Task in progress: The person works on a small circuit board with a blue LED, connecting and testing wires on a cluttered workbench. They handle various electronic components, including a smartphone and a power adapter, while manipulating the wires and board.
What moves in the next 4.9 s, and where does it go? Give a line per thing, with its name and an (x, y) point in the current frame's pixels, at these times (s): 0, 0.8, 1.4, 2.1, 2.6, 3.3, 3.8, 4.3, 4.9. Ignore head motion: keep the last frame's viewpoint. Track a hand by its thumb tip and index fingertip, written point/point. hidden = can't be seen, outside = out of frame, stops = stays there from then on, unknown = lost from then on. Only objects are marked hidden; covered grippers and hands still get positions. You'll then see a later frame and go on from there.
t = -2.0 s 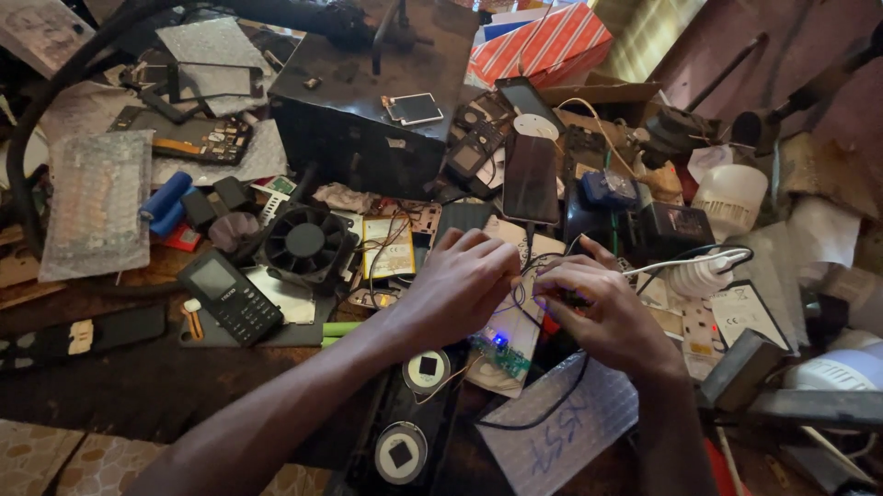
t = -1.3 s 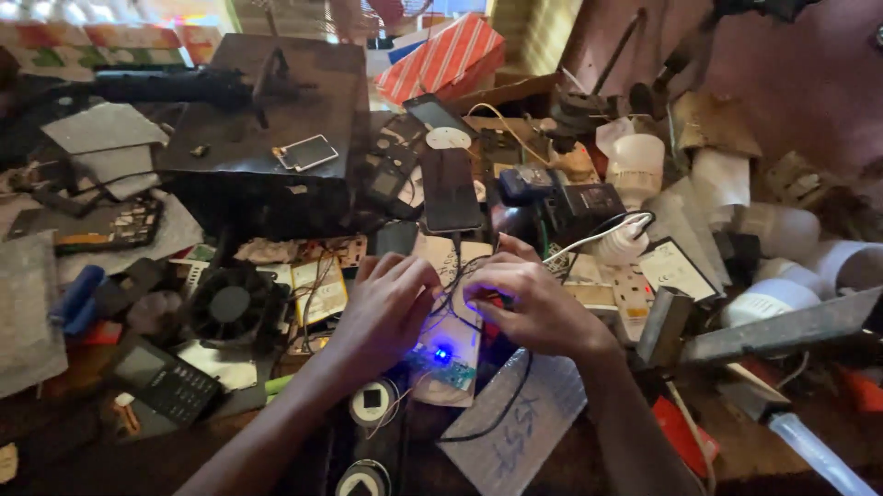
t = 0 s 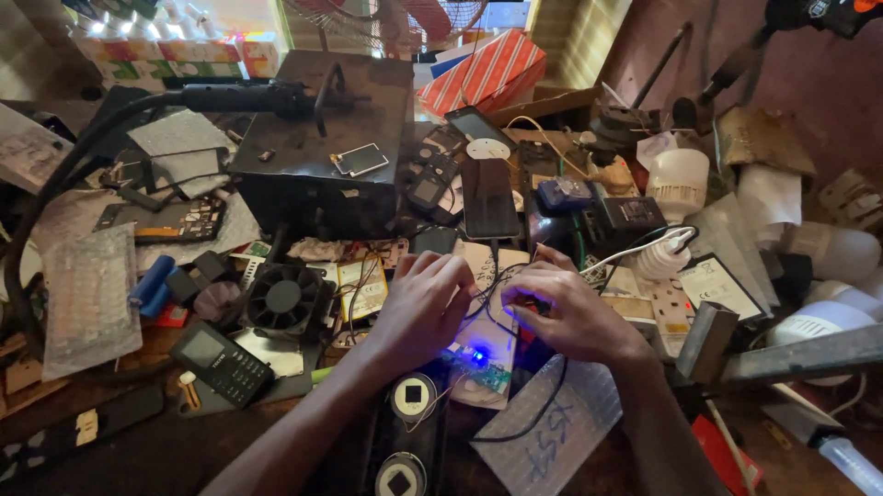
left hand: (473, 293)/(464, 295) (465, 293)/(459, 296) (464, 294)/(454, 297) (463, 295)/(457, 294) (463, 294)/(460, 290) (457, 301)/(452, 307) (460, 305)/(453, 308) stops

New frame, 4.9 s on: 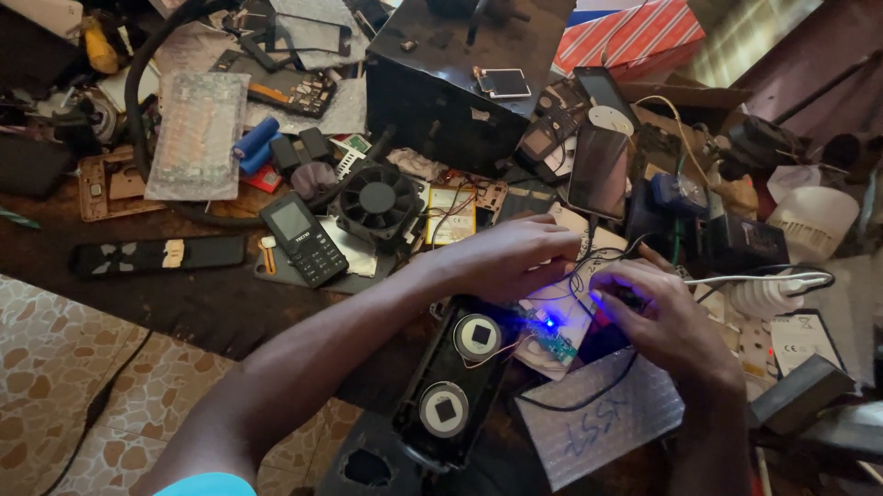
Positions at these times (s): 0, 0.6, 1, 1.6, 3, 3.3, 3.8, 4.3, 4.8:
thin black wires: (582, 269) (582, 269) (581, 268) (591, 265) (600, 275) (598, 276) (594, 272) stops
right hand: (593, 299)/(587, 289) (597, 294)/(597, 298) (596, 294)/(591, 292) (597, 294)/(596, 283) (620, 299)/(621, 305) (616, 297)/(617, 306) (603, 299)/(606, 297) (598, 299)/(598, 290) (600, 296)/(605, 289)

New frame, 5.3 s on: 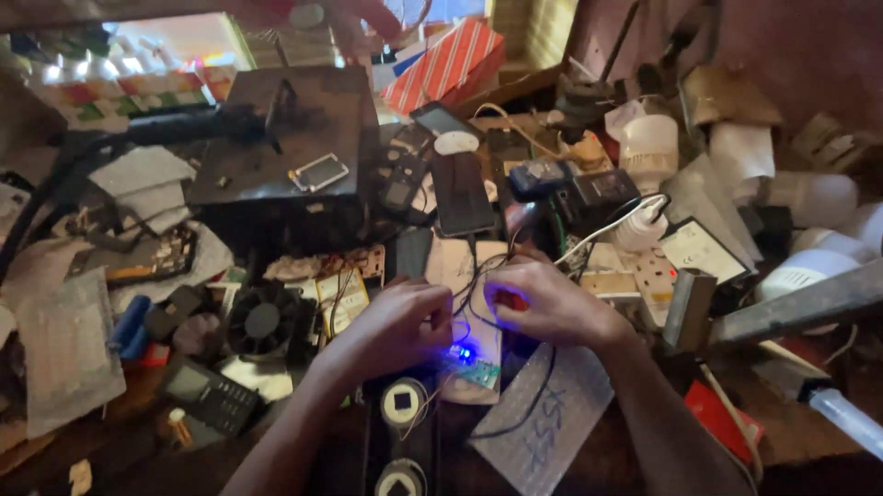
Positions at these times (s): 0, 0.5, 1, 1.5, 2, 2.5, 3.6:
thin black wires: (472, 292) (471, 294) (470, 294) (471, 292) (466, 292) (458, 294) (430, 316)
black smartphone: (462, 193) (462, 193) (462, 193) (462, 193) (462, 193) (462, 193) (440, 183)
left hand: (454, 327)/(437, 326) (451, 321)/(437, 316) (446, 313)/(434, 312) (448, 312)/(435, 313) (431, 307)/(424, 310) (369, 278)/(370, 282) (384, 271)/(372, 269)
right hand: (496, 313)/(490, 302) (495, 315)/(494, 307) (497, 315)/(496, 307) (498, 316)/(495, 306) (494, 300)/(488, 293) (508, 311)/(508, 275) (411, 215)/(462, 172)

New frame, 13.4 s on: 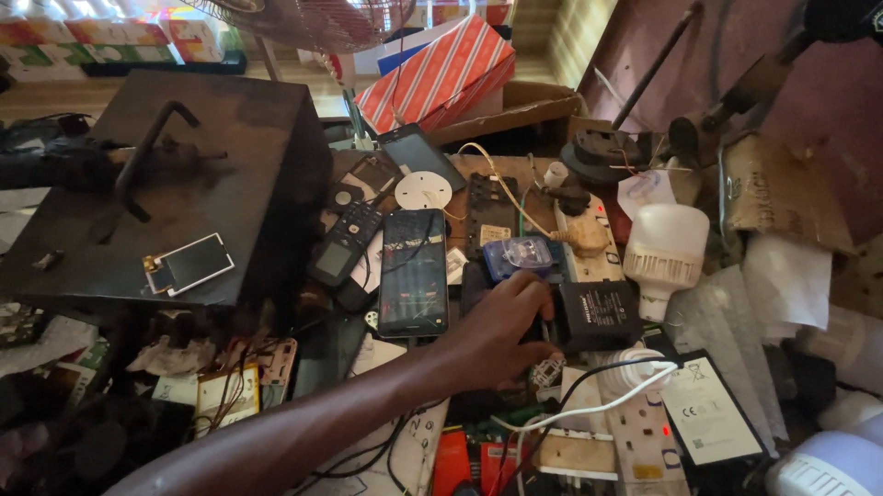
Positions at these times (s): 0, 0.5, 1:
left hand: (564, 355)/(548, 322) (553, 375)/(546, 315) outside

